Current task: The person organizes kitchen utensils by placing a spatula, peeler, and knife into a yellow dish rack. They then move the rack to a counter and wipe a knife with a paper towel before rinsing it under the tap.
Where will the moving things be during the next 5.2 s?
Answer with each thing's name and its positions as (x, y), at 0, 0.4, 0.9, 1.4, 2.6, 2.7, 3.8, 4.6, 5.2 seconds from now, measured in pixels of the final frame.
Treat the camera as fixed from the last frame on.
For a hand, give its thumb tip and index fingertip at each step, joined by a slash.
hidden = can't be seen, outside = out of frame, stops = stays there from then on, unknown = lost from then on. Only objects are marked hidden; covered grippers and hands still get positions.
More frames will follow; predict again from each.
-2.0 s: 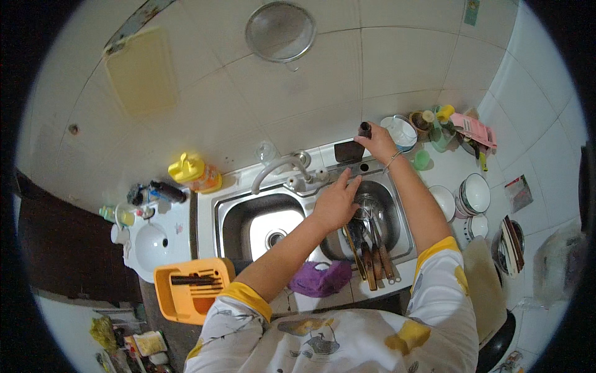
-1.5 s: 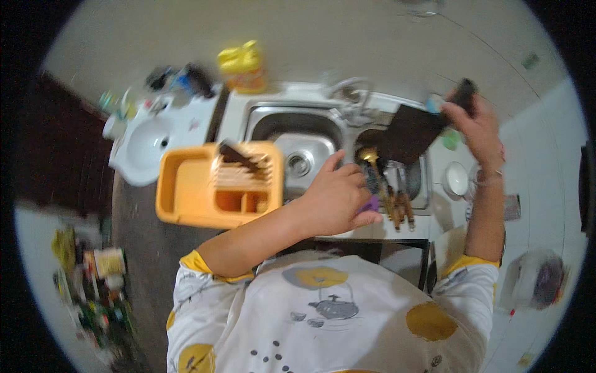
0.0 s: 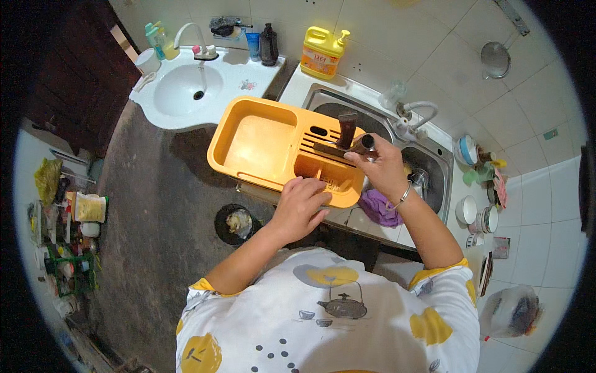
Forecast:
dark cleaver with tubular handle: (352, 149) (357, 151) (362, 157) stops
left hand: (324, 214)/(329, 197) (325, 213)/(330, 196) (276, 189)/(274, 176) (225, 161)/(192, 160) (222, 151)/(221, 146) (223, 151)/(221, 147) (215, 155)/(199, 146) (409, 210)/(411, 206) (442, 260)/(451, 248)
right hand: (348, 157)/(359, 145) (352, 162)/(362, 146) (363, 136)/(360, 139) (367, 137)/(353, 139) (390, 150)/(376, 145) (386, 154)/(371, 149) (381, 179)/(375, 171) (433, 221)/(428, 217) (498, 249)/(493, 246)

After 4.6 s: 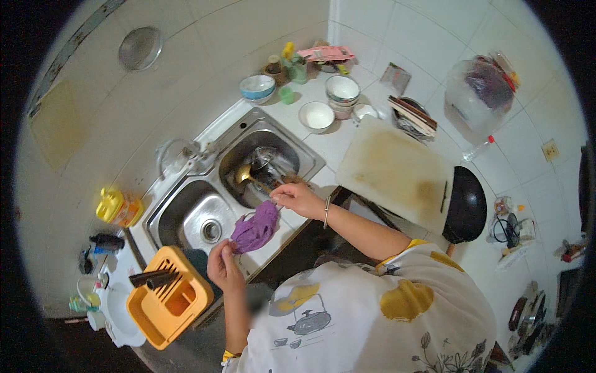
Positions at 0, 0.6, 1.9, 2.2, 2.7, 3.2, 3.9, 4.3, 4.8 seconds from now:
green-handled knife: (342, 68) (342, 68) (342, 61) (278, 99) (198, 182) (166, 208) (130, 233) (118, 265) (117, 277)
left hand: (227, 247)/(227, 239) (337, 194)/(332, 173) (329, 93)/(317, 87) (260, 104)/(255, 100) (157, 220)/(164, 217) (130, 298)/(131, 288) (158, 309)/(155, 305) (165, 308)/(163, 305) (166, 309)/(163, 307)
right hand: (276, 198)/(273, 197) (380, 97)/(374, 100) (370, 86)/(363, 82) (325, 109)/(315, 102) (236, 148)/(224, 139) (186, 191)/(181, 177) (123, 205)/(119, 198) (97, 239)/(94, 232) (97, 256)/(95, 248)

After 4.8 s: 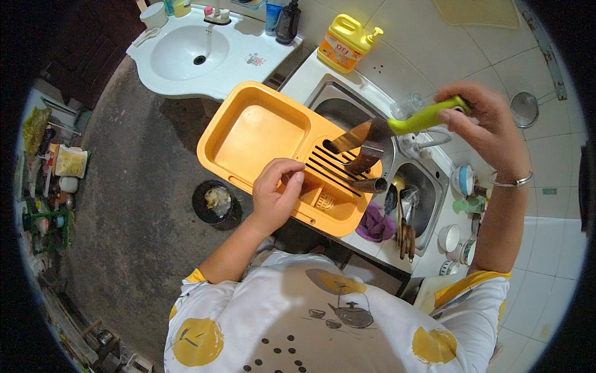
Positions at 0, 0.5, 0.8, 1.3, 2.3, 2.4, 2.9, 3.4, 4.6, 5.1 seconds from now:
green-handled knife: (389, 127) (350, 138) (346, 142) (340, 149) (338, 133) (341, 130) (342, 128) (340, 128) (447, 154) (455, 191)
left hand: (298, 173)/(299, 168) (298, 175)/(299, 168) (296, 173)/(299, 167) (301, 173)/(300, 161) (344, 126)/(348, 111) (344, 122)/(347, 105) (352, 117)/(354, 102) (293, 171)/(285, 155) stops
right hand: (441, 113)/(439, 101) (363, 130)/(362, 125) (363, 128)/(361, 126) (368, 117)/(364, 118) (383, 129)/(377, 128) (375, 125)/(369, 125) (354, 138)/(347, 127) (342, 140)/(336, 127) (473, 144)/(466, 124) (486, 184)/(481, 161)

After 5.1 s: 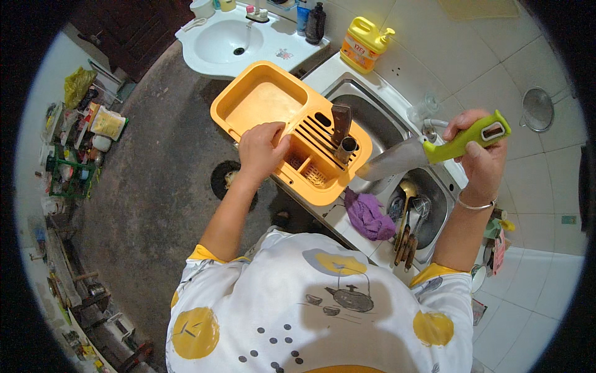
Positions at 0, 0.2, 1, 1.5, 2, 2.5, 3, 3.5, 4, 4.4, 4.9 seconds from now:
green-handled knife: (426, 150) (407, 157) (350, 165) (352, 163) (348, 161) (349, 162) (341, 159) stops
knife with flat brown wooden handle: (341, 121) (341, 121) (341, 121) (341, 121) (341, 121) (341, 121) (341, 121) (340, 122) (337, 119) (331, 111) (331, 111)
right hand: (466, 147)/(459, 120) (447, 162)/(444, 136) (369, 179)/(364, 160) (352, 173)/(361, 156) (351, 172)/(358, 157) (348, 172)/(359, 160) (352, 142)/(364, 136) (341, 110)/(347, 104) (342, 110)/(347, 106) (348, 141)/(352, 137) (347, 144)/(347, 139)

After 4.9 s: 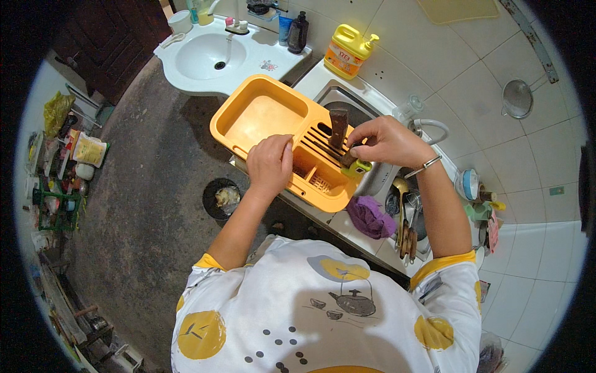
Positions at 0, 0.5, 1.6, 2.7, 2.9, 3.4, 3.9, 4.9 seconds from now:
dark cleaver with tubular handle: (350, 157) (340, 150) (342, 144) stops
green-handled knife: (358, 169) (358, 169) (404, 147) (441, 137) (409, 136) (364, 140) (359, 149) (359, 149)
left hand: (290, 146)/(289, 139) (287, 145)/(288, 136) (285, 145)/(286, 136) (280, 145)/(277, 136) (278, 146)/(276, 137) (283, 146)/(282, 139) (285, 148)/(283, 139) (453, 237)/(451, 236)
right hand: (358, 152)/(355, 146) (345, 141)/(343, 134) (410, 133)/(409, 121) (433, 135)/(434, 119) (398, 148)/(401, 132) (359, 156)/(361, 146) (364, 167)/(365, 157) (488, 266)/(485, 264)

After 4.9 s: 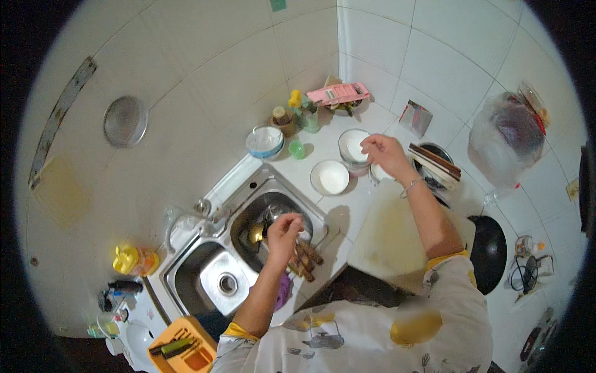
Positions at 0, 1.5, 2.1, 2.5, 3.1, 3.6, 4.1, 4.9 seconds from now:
small black-handled knife: hidden (322, 135) (232, 285) (187, 301) (163, 320) (167, 335) (157, 325) (122, 329)
left hand: (298, 220)/(300, 218) (296, 160)/(291, 156) (198, 315)/(207, 316) (196, 360)/(205, 353) (189, 356)/(186, 353) (197, 354)/(195, 353) (194, 354)/(190, 353) (194, 352)/(182, 349)
right hand: (364, 146)/(362, 147) (364, 136)/(356, 137) (266, 281)/(247, 257) (188, 296)/(182, 284) (154, 305)/(154, 298) (162, 330)/(160, 323) (141, 311)/(140, 306) (105, 317)/(102, 309)

